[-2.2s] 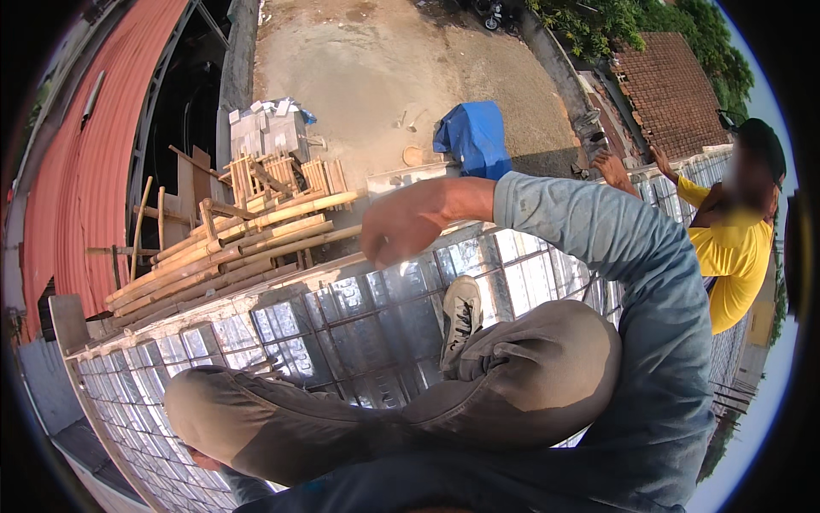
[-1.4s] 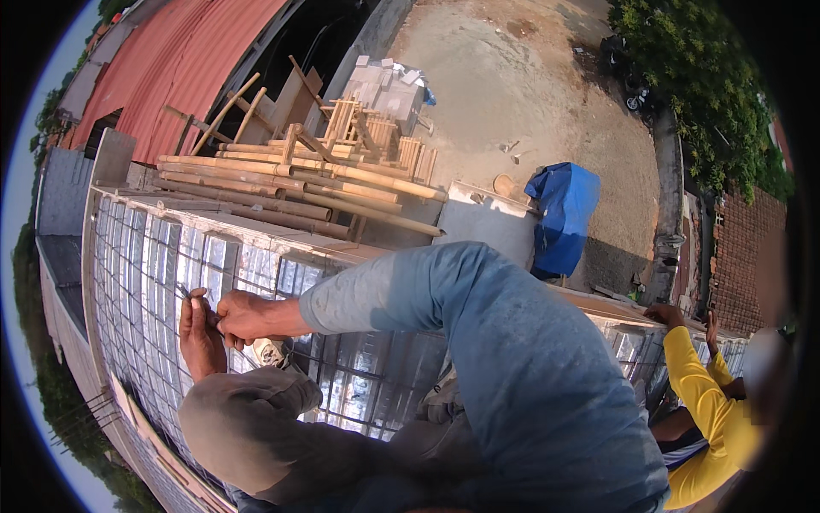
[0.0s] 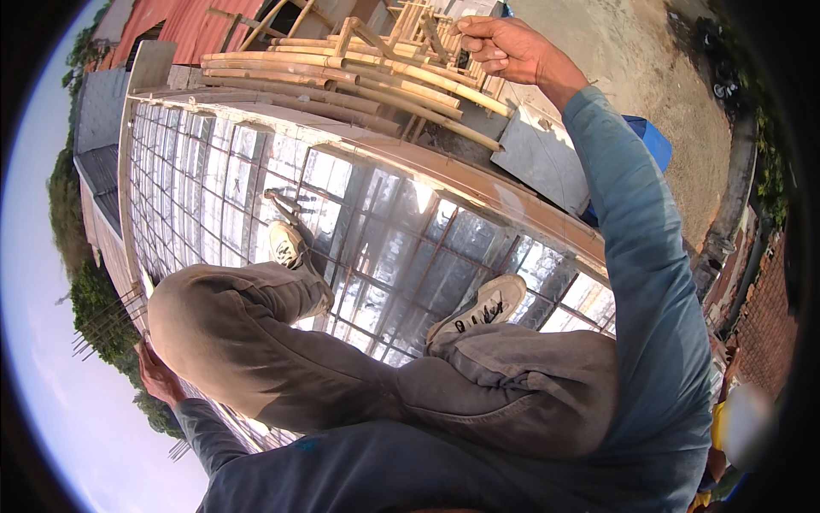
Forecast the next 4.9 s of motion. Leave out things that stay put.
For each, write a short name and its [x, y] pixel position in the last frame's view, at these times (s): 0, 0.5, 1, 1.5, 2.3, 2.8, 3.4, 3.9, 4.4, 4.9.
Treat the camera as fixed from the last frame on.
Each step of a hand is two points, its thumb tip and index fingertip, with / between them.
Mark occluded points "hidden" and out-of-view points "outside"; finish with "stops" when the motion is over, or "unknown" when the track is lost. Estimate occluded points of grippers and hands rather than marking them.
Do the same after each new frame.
thin metal tie wire: [451, 31] [432, 53] [410, 83] [458, 39] [595, 146] [374, 39] [517, 160] [491, 153] [519, 151] [573, 167]
left hand: [148, 350]/[143, 344] [300, 318]/[302, 309] [452, 341]/[456, 325] [421, 274]/[436, 259] [573, 120]/[572, 142] outside [476, 36]/[482, 40] [458, 42]/[453, 48] [477, 28]/[472, 31] [513, 40]/[517, 52]
right hand: [465, 27]/[458, 35] [438, 193]/[434, 172] [422, 85]/[395, 91] [478, 23]/[450, 39] [620, 149]/[602, 160] [408, 98]/[386, 120] [554, 221]/[535, 231] [528, 220]/[513, 233] [558, 220]/[539, 235] [614, 265]/[599, 269]

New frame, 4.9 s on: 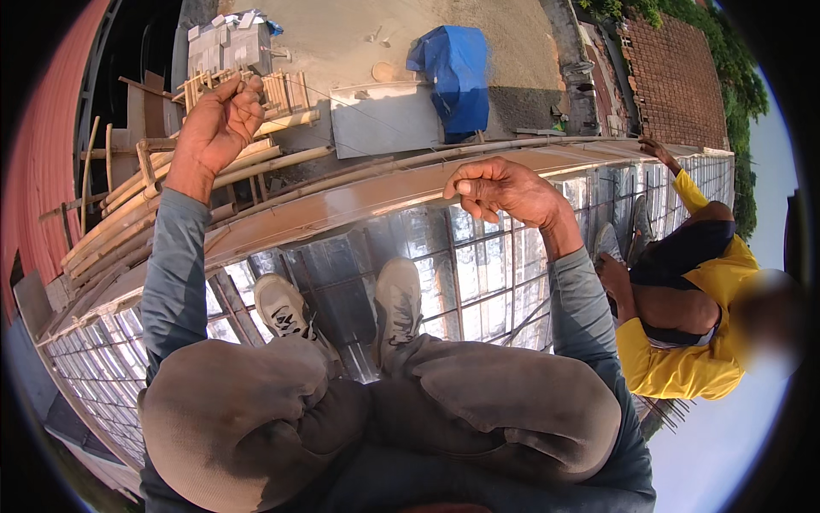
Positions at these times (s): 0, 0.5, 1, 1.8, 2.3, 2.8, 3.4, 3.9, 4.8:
thin metal tie wire: [352, 139] [360, 118] [342, 133] [337, 170] [292, 161] [311, 174] [314, 190] [320, 185] [429, 160]
left hand: [235, 75]/[243, 83] [220, 67]/[229, 66] [205, 64]/[219, 55] [179, 63]/[183, 64] [236, 54]/[241, 56] [242, 72]/[246, 97] [244, 131]/[251, 127] [248, 122]/[257, 113] [387, 151]/[388, 148]
right hand: [459, 185]/[448, 199] [453, 205]/[443, 219] [442, 211]/[434, 224] [464, 236]/[465, 243] [329, 225]/[321, 237] [343, 209]/[355, 224] [344, 222]/[349, 243] [361, 203]/[360, 239] [465, 184]/[455, 177]

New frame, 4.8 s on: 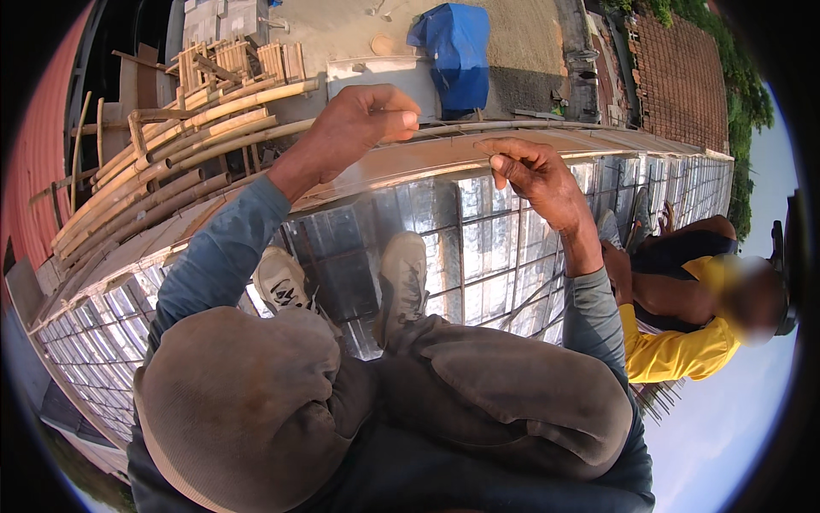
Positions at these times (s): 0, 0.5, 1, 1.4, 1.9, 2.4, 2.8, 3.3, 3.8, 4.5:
thin metal tie wire: [455, 132] [483, 174] [451, 134] [440, 133] [424, 134] [462, 146] [462, 145] [477, 146] [474, 150] [496, 153]
left hand: [412, 118]/[411, 116] [396, 180]/[392, 173] [393, 134]/[384, 135] [397, 157]/[386, 158] [354, 149]/[345, 151] [430, 144]/[443, 141] [444, 148]/[455, 149] [454, 145]/[458, 145] [442, 150]/[453, 148] [485, 153]/[483, 153]
right hand: [491, 160]/[479, 152] [577, 191]/[566, 177] [512, 148]/[501, 134] [480, 136]/[476, 135] [478, 138]/[476, 135] [489, 151]/[485, 148] [482, 148]/[482, 149] [499, 154]/[497, 147] [506, 147]/[508, 144] [499, 166]/[503, 149]

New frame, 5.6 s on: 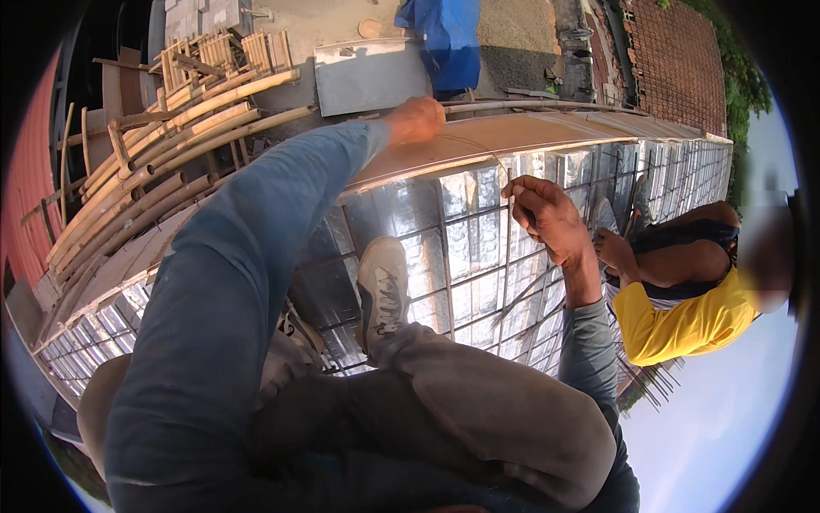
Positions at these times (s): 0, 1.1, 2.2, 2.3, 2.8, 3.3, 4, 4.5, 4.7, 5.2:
thin metal tie wire: [480, 145] [450, 121] hidden hidden [439, 142] [440, 142] [441, 137] [449, 136] [457, 136] [466, 140]
left hand: [442, 123]/[445, 124] [447, 141]/[444, 142] [438, 142]/[434, 138] [437, 142]/[433, 137] [440, 141]/[436, 139] [438, 142]/[436, 143] [436, 143]/[431, 146] [441, 143]/[444, 139] [450, 140]/[459, 137] [452, 141]/[464, 138]
right hand: [519, 188]/[505, 194] [459, 109]/[468, 112] [433, 129]/[440, 134] [437, 135]/[443, 136] [441, 134]/[445, 135] [443, 131]/[446, 132] [445, 133]/[445, 130] [463, 134]/[468, 137] [465, 135]/[472, 136] [474, 145]/[478, 138]

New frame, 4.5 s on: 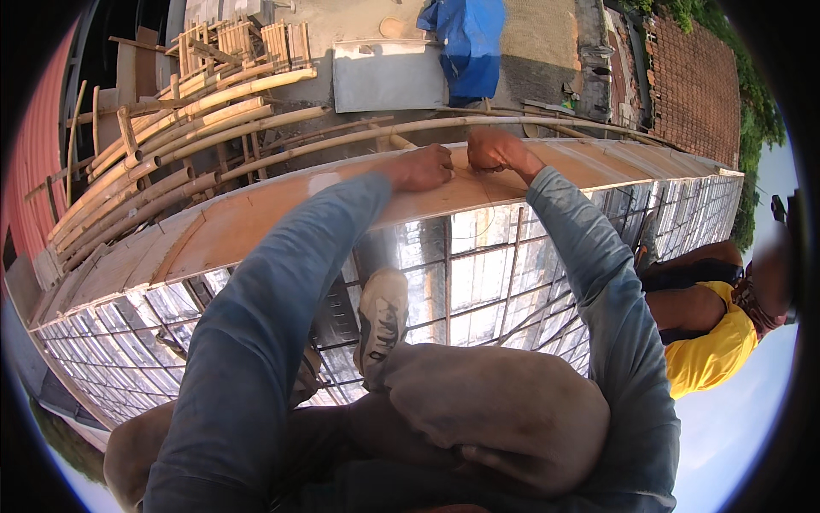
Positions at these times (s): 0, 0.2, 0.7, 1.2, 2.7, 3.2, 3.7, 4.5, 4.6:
thin metal tie wire: [461, 168] [470, 169] [479, 176] [500, 172] [502, 212] [490, 200] [489, 243] [496, 259] [506, 243]
left hand: [454, 176]/[456, 170] [462, 173]/[472, 169] [465, 176]/[477, 173] [490, 189]/[493, 180] [471, 259]/[478, 249] [467, 261]/[476, 251] [484, 251]/[489, 245] [497, 251]/[488, 248] [498, 242]/[487, 239]
right hand: [476, 166]/[481, 169] [478, 170]/[485, 170] [487, 184]/[491, 175] [502, 161]/[518, 163] [524, 210]/[514, 212] [523, 231]/[509, 231] [493, 252]/[480, 253] [498, 259]/[491, 258] [510, 254]/[507, 247]

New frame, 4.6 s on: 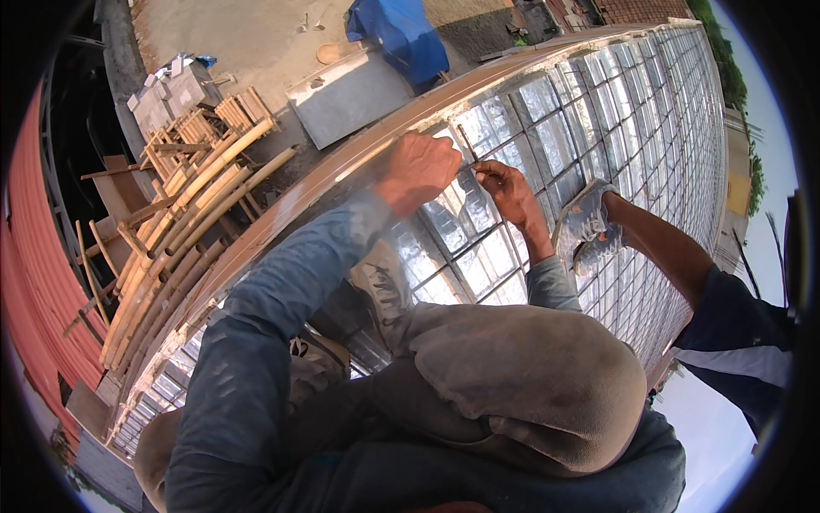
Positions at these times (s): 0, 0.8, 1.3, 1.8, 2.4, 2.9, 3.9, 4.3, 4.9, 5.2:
thin metal tie wire: [466, 167] [460, 156] [459, 136] [471, 166] [462, 177] [456, 172] [452, 173] [444, 167] [432, 157] [431, 158]
left hand: [452, 167]/[443, 171] [449, 162]/[439, 163] [443, 157]/[441, 157] [450, 177]/[446, 176] [455, 174]/[448, 179] [444, 175]/[438, 178] [449, 178]/[445, 183] [459, 183]/[458, 182] [380, 128]/[395, 124] [386, 131]/[398, 129]
right hand: [479, 176]/[476, 173] [452, 172]/[451, 167] [445, 161]/[446, 151] [471, 172]/[472, 167] [452, 190]/[455, 190] [450, 187]/[457, 185] [448, 190]/[457, 192] [443, 198]/[454, 187] [455, 191]/[454, 196] [457, 196]/[456, 198]

